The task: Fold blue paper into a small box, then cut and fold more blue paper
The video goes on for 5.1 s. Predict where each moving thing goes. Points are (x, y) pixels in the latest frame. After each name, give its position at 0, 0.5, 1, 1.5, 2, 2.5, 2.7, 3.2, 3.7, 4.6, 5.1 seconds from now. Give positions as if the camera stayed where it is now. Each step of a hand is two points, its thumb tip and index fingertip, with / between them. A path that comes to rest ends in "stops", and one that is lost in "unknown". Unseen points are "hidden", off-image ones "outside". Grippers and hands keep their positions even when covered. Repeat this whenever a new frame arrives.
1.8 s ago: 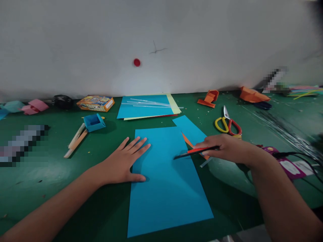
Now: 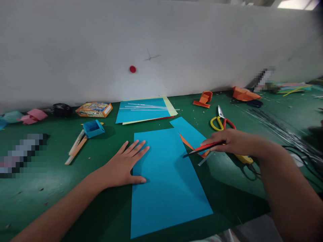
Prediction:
red utility knife: (205, 148) (214, 145) (218, 125) (221, 104) (194, 125) (197, 125) stops
large blue paper sheet: hidden (166, 190) (166, 190) (166, 191) (166, 191) (168, 197) (168, 197) (165, 200) (165, 199) (160, 175) (158, 175)
blue paper strip: hidden (158, 144) (158, 144) (158, 144) (158, 144) (156, 145) (156, 145) (158, 143) (165, 139) (183, 132) (185, 132)
right hand: (209, 150)/(199, 147) (216, 147)/(206, 147) unknown

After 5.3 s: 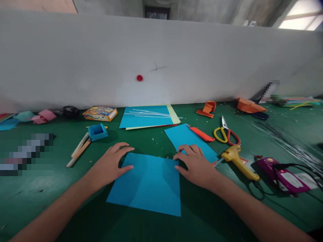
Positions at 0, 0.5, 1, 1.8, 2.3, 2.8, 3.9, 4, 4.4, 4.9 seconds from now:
large blue paper sheet: (150, 182) (146, 179) (149, 175) (158, 175) (162, 173) (159, 174) (152, 169) stops
left hand: (133, 165)/(134, 150) (130, 159)/(129, 148) (133, 157)/(136, 145) (130, 175)/(152, 171) (136, 187)/(159, 184) (141, 195)/(159, 184) (138, 187)/(148, 165) (139, 185)/(148, 165) (131, 178)/(141, 169) (128, 177)/(137, 172)
right hand: (176, 166)/(173, 160) (175, 167)/(167, 161) (175, 162)/(168, 157) (173, 160)/(168, 153) (173, 161)/(168, 151) (162, 188)/(154, 167) (162, 179)/(150, 162) (159, 185)/(147, 164) (153, 189)/(144, 170) (155, 177)/(148, 172)

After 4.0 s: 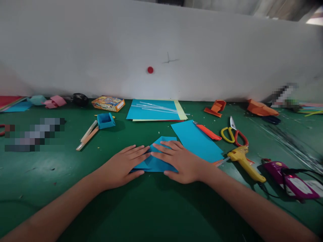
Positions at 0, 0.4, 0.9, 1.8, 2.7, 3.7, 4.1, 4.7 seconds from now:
left hand: (143, 173)/(153, 155) (136, 166)/(146, 158) (133, 165)/(142, 161) (119, 174)/(132, 156) (128, 168)/(135, 166) (122, 147)/(111, 158) (122, 144)/(121, 142) (124, 148)/(122, 141)
right hand: (163, 175)/(152, 154) (156, 178)/(149, 160) (160, 168)/(153, 162) (162, 166)/(153, 161) stops

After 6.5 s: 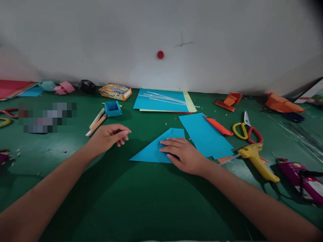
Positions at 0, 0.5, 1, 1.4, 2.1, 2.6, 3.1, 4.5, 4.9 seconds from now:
left hand: (131, 134)/(131, 134) (136, 155)/(144, 152) (131, 160)/(139, 156) (131, 160)/(139, 156) (131, 157)/(137, 157) (132, 158)/(137, 157) (128, 159)/(137, 159) (129, 162)/(135, 166) (129, 162)/(133, 166)
right hand: (168, 155)/(159, 151) (168, 155)/(159, 152) (171, 153)/(159, 152) (169, 153)/(159, 151) (168, 154)/(159, 152) (168, 155)/(159, 153) (168, 154)/(159, 152) (151, 164)/(144, 163) (176, 142)/(177, 149)

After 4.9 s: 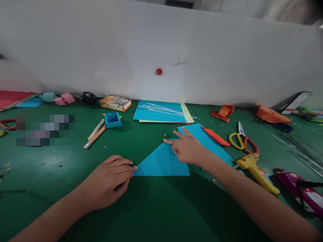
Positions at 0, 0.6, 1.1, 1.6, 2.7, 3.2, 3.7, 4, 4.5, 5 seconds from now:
red utility knife: (216, 137) (216, 137) (215, 135) (214, 133) (197, 138) (199, 135) (209, 130) (208, 129) (196, 140) (176, 166)
large blue paper sheet: (164, 162) (164, 161) (157, 172) (158, 170) (168, 171) (174, 174) (175, 176) (177, 176) (177, 184) (182, 185)
blue paper strip: (202, 143) (202, 143) (202, 143) (202, 143) (201, 148) (203, 148) (210, 147) stops
left hand: (130, 176)/(134, 180) (128, 175)/(136, 178) (126, 179)/(138, 181) (144, 174)/(157, 157) (145, 170)/(158, 160) (152, 187)/(164, 174) (151, 185)/(164, 176) (158, 217)/(176, 193) (161, 213)/(175, 198) (160, 237)/(181, 195)
right hand: (176, 153)/(178, 160) (180, 148)/(180, 156) (210, 138)/(204, 137) (214, 139)/(210, 127) (198, 142)/(194, 132) (201, 141)/(195, 135) (206, 134)/(204, 131) (205, 135)/(205, 131) (195, 146)/(190, 137) (180, 169)/(168, 160)

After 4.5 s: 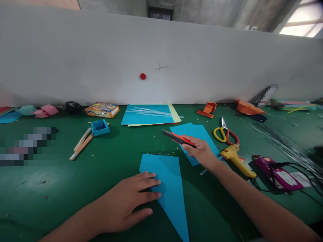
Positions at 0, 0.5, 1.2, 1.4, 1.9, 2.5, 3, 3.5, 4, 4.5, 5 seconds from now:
red utility knife: (181, 139) (162, 166) (161, 170) (160, 170) (159, 171) (161, 170) (162, 170) stops
large blue paper sheet: (167, 184) (171, 184) (173, 186) (172, 187) (171, 187) (172, 186) (172, 187) (170, 192) (173, 182) (173, 187) (173, 189)
left hand: (151, 214)/(165, 198) (151, 238)/(170, 194) outside/(169, 194) (150, 239)/(167, 197) (133, 179)/(141, 176) (135, 178)/(144, 178) (134, 177)/(143, 179) (136, 179)/(145, 179) (140, 186)/(151, 180) (137, 184)/(148, 178) (137, 182)/(148, 179)
right hand: (181, 145)/(177, 137) (168, 169)/(156, 162) (167, 173)/(156, 166) (167, 173)/(156, 167) (168, 173)/(157, 167) (168, 173)/(157, 166) (170, 171)/(159, 165) (171, 172)/(159, 165) stops

